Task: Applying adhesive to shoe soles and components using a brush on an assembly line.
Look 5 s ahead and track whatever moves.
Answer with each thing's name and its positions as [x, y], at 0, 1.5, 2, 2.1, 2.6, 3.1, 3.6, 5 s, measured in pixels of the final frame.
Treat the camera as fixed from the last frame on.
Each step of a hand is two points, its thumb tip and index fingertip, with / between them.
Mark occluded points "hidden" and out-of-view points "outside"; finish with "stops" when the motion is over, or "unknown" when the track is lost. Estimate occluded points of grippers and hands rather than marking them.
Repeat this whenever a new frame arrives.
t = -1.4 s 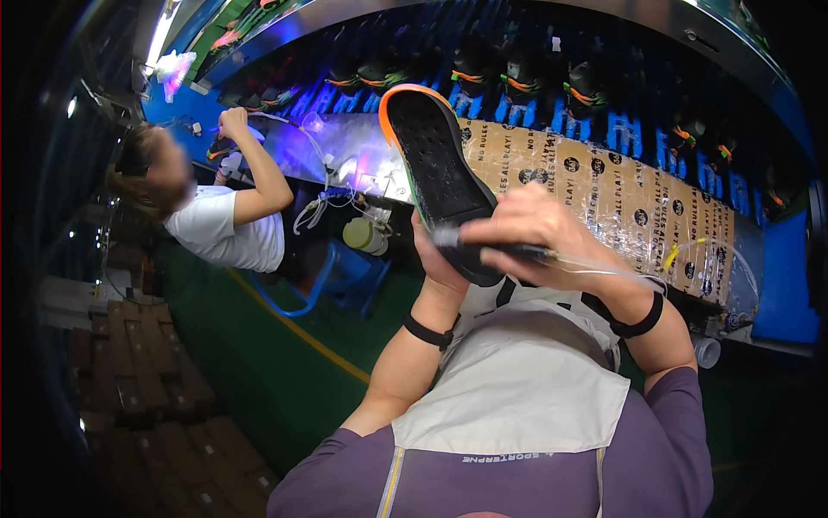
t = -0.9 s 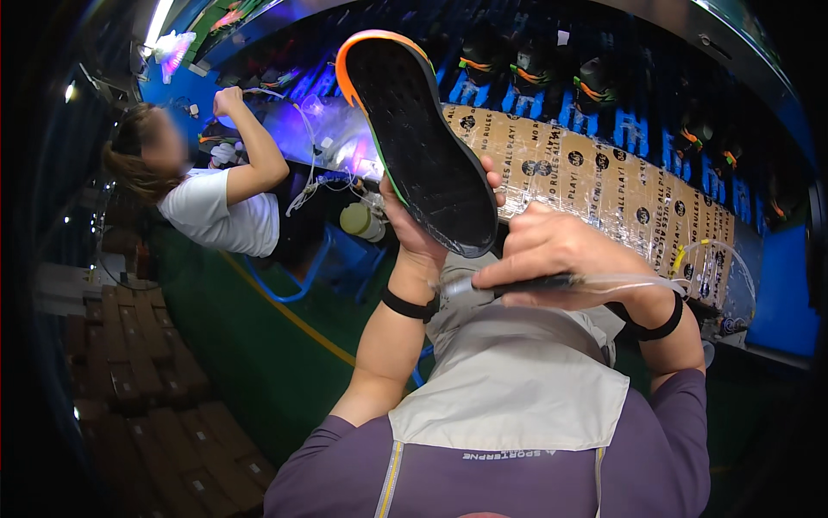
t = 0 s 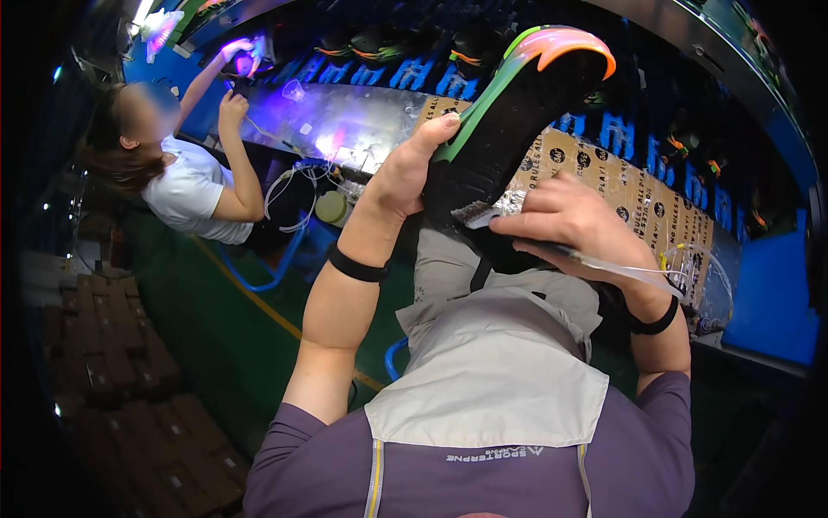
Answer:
black glue brush with feed tube: [530, 238] [535, 207] [536, 197] [539, 192] [545, 198] [572, 181] [560, 181] [558, 201]
black sole with orange heel: [511, 123] [466, 176] [464, 163] [462, 160] [450, 152] [433, 172] outside outside
left hand: [447, 118]/[497, 128] [431, 175]/[481, 173] [457, 190]/[466, 159] [459, 189]/[460, 155] [441, 185]/[443, 150] [398, 183]/[450, 173] outside outside
right hand: [521, 253]/[500, 228] [525, 219]/[510, 198] [532, 192]/[522, 183] [529, 195]/[523, 187] [537, 199]/[532, 194] [570, 184]/[575, 167] [558, 185]/[564, 167] [556, 207]/[559, 190]

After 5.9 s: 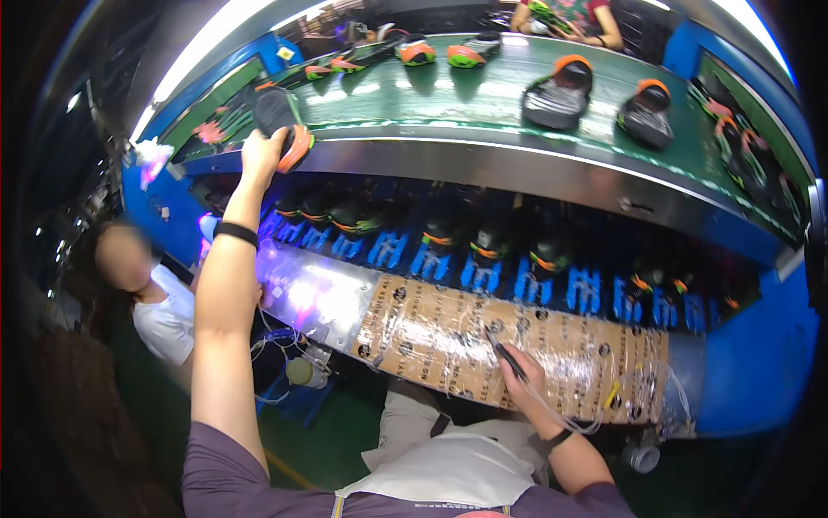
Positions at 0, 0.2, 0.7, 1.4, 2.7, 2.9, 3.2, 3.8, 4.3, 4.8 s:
black glue brush with feed tube: [508, 359] [506, 356] [504, 359] [446, 348] [421, 391] [414, 408] [403, 412] [407, 417] [417, 407] [420, 423]
black sole with orange heel: [281, 128] [302, 160] [413, 359] [430, 381] [406, 380] [385, 369] [355, 357] [328, 325] [412, 327] [417, 320]
left hand: [285, 129]/[264, 135] [301, 174]/[305, 165] [392, 354]/[422, 344] [390, 364]/[431, 352] [365, 358]/[405, 344] [344, 352]/[391, 336] [316, 340]/[378, 331] [271, 319]/[357, 294] [376, 277]/[427, 291] [415, 275]/[428, 305]
right hand: [503, 363]/[507, 348] [500, 360]/[503, 346] [497, 360]/[493, 351] [430, 349]/[428, 337] [416, 403]/[407, 388] [404, 415]/[394, 400] [394, 434]/[380, 417] [401, 423]/[384, 407] [413, 416]/[390, 399] [422, 437]/[401, 419]

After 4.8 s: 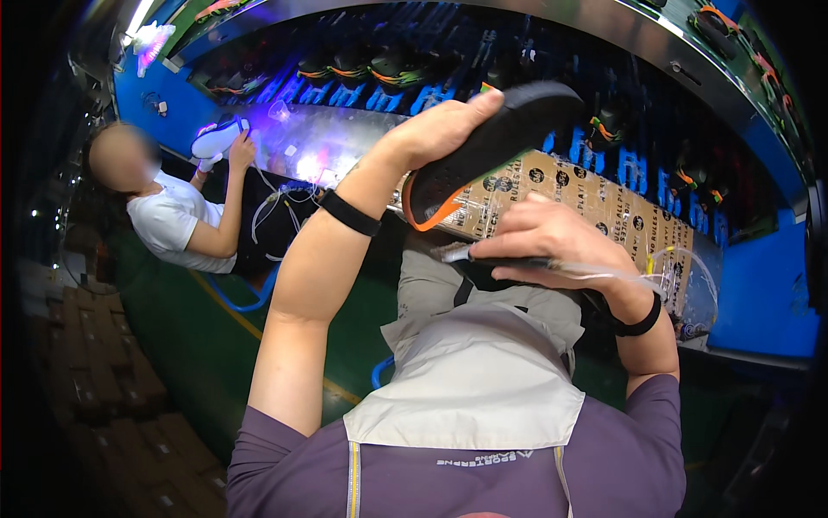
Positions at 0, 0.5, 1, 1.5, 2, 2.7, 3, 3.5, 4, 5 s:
black glue brush with feed tube: [505, 260] [535, 201] [496, 170] [493, 203] [488, 159] [452, 225] [457, 252] [476, 259] [491, 251] [540, 224]
black sole with orange heel: [489, 149] [432, 223] [462, 219] [454, 201] [457, 200] [434, 179] [419, 161] [404, 131] [481, 164] [457, 187]
left hand: [497, 94]/[497, 138] [372, 201]/[439, 214] [434, 228]/[478, 220] [422, 208]/[468, 192] [422, 210]/[476, 197] [397, 204]/[442, 185] [380, 185]/[441, 164] [356, 153]/[437, 135] [431, 145]/[470, 160] [419, 162]/[451, 176]
right hand: [503, 280]/[482, 256] [527, 202]/[520, 195] [477, 172]/[478, 166] [473, 207]/[472, 190] [474, 161]/[476, 140] [443, 233]/[430, 217] [451, 263]/[431, 245] [469, 270]/[449, 247] [487, 267]/[462, 249] [533, 223]/[516, 201]

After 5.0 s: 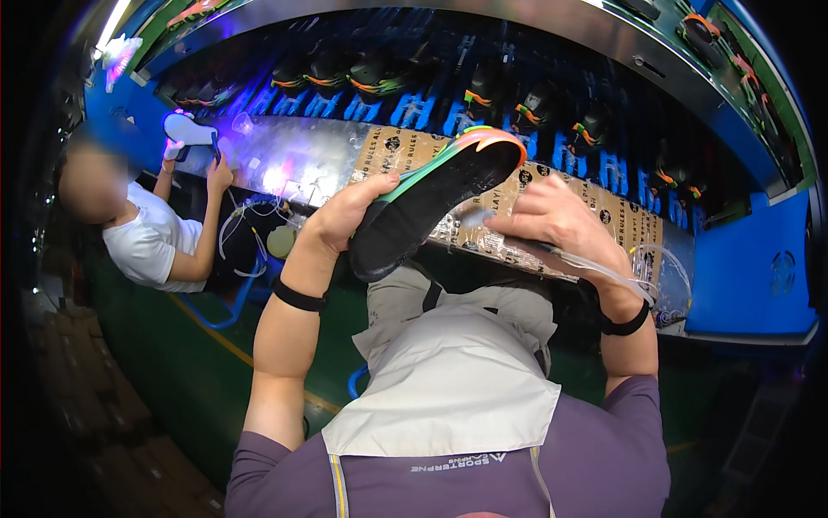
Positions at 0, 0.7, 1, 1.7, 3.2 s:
black glue brush with feed tube: [520, 237] [477, 263] [482, 207] [472, 220] [506, 201]
black sole with orange heel: [433, 201] [433, 213] [436, 216] [422, 211] [377, 197]
left hand: [394, 177]/[427, 189] [396, 205]/[436, 204] [407, 213]/[454, 214] [389, 209]/[442, 213] [343, 209]/[388, 191]
right hand: [513, 236]/[496, 215] [463, 265]/[453, 247] [477, 210]/[478, 185] [453, 236]/[448, 209] [503, 208]/[506, 193]

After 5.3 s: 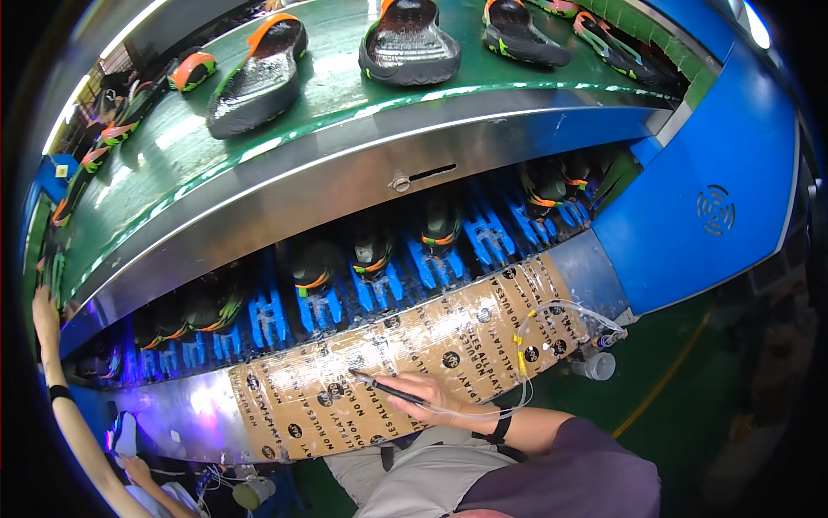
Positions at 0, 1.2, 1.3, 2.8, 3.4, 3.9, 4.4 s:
black glue brush with feed tube: [391, 390] [386, 395] [381, 404] [328, 490] [341, 517] outside outside
black sole with orange heel: [47, 275] [309, 453] [312, 455] [336, 473] [308, 485] [265, 496] [218, 497]
left hand: [52, 299]/[49, 294] [301, 467]/[305, 433] [298, 472]/[308, 434] [288, 483]/[313, 443] [264, 490]/[284, 463] [226, 498]/[260, 468] [182, 512]/[209, 465]
right hand: [392, 402]/[379, 378] [382, 403]/[372, 392] [379, 410]/[367, 398] [316, 496]/[297, 487] outside/[318, 517] outside outside

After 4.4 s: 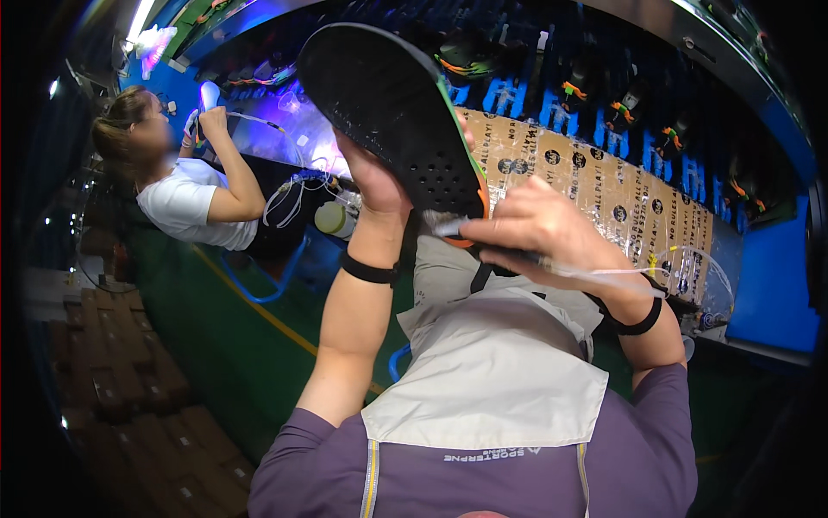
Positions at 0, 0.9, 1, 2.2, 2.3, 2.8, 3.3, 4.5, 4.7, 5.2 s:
black glue brush with feed tube: [502, 245] [514, 247] [514, 243] [521, 156] [506, 177] [504, 132] [475, 171] [475, 227] [480, 263] [497, 246]
black sole with orange heel: [399, 129] [509, 136] [502, 134] [485, 202] [486, 195] [485, 185] [468, 178] [409, 134] [404, 124] [440, 103]
left hand: [328, 123]/[431, 96] [520, 80]/[521, 128] [514, 77]/[519, 125] [456, 210]/[503, 203] [453, 207]/[498, 200] [444, 189]/[499, 177] [431, 184]/[487, 172] [366, 164]/[441, 137] [354, 147]/[443, 126] [364, 112]/[459, 112]
right hand: [490, 268]/[470, 238] [509, 254]/[485, 231] [511, 260]/[489, 237] [501, 156]/[503, 150] [490, 175]/[491, 165] [492, 136]/[493, 117] [468, 181]/[458, 159] [466, 253]/[443, 222] [474, 277]/[445, 253] [491, 266]/[461, 243]

